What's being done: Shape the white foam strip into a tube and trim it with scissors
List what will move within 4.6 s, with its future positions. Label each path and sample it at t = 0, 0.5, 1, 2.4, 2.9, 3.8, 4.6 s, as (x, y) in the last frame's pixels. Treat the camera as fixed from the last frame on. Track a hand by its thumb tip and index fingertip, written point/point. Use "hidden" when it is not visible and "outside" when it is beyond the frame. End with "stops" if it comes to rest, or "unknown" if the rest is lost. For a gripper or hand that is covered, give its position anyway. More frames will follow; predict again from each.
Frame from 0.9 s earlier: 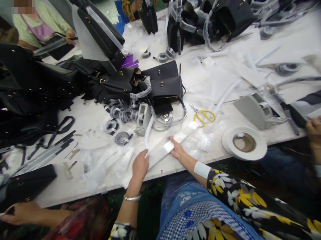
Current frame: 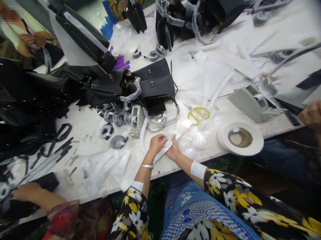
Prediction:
long white foam strip: (164, 149) (167, 147) (159, 153) (158, 154) (159, 151) (163, 149) (164, 146)
left hand: (167, 140)/(166, 138) (168, 140)/(168, 138) (128, 168)/(129, 163) (127, 183)/(125, 179) (139, 162)/(141, 157) (172, 138)/(167, 139) (172, 137)/(168, 139)
right hand: (174, 134)/(164, 135) (169, 135)/(165, 137) (170, 136)/(166, 136) (171, 135)/(166, 136) (170, 136)/(166, 135) (164, 138)/(162, 135) (175, 142)/(176, 147)

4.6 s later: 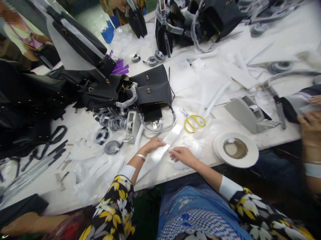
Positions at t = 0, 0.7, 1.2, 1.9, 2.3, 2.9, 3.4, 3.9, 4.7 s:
long white foam strip: (159, 153) (155, 155) (156, 159) (156, 165) (155, 165) (156, 166) (156, 165) stops
yellow-handled scissors: (191, 120) (190, 119) (198, 160) (182, 167) stops
left hand: (167, 144)/(163, 146) (163, 149)/(162, 149) (163, 151)/(162, 152) (165, 156)/(164, 156) (164, 157)/(165, 154) (165, 160)/(167, 158) (165, 157)/(166, 156) stops
right hand: (170, 150)/(170, 155) (196, 124)/(192, 115) (191, 162)/(187, 151) (173, 165)/(173, 163) (175, 167)/(173, 164) (176, 167)/(174, 163) (177, 169)/(176, 165) (174, 167)/(174, 163) (174, 166)/(175, 164)

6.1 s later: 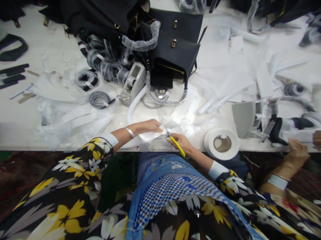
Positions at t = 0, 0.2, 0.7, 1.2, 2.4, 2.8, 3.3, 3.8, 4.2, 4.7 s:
long white foam strip: (149, 137) (149, 137) (149, 137) (151, 137) (155, 138) stops
yellow-handled scissors: (176, 143) (178, 146) (179, 146) (181, 145) (181, 141) (181, 143) (182, 143) stops
right hand: (167, 140)/(170, 143) (170, 144)/(171, 145) (171, 143)/(173, 146) (172, 143)/(174, 146) (172, 139)/(177, 142) (172, 140)/(176, 143) (173, 141)/(177, 145) stops

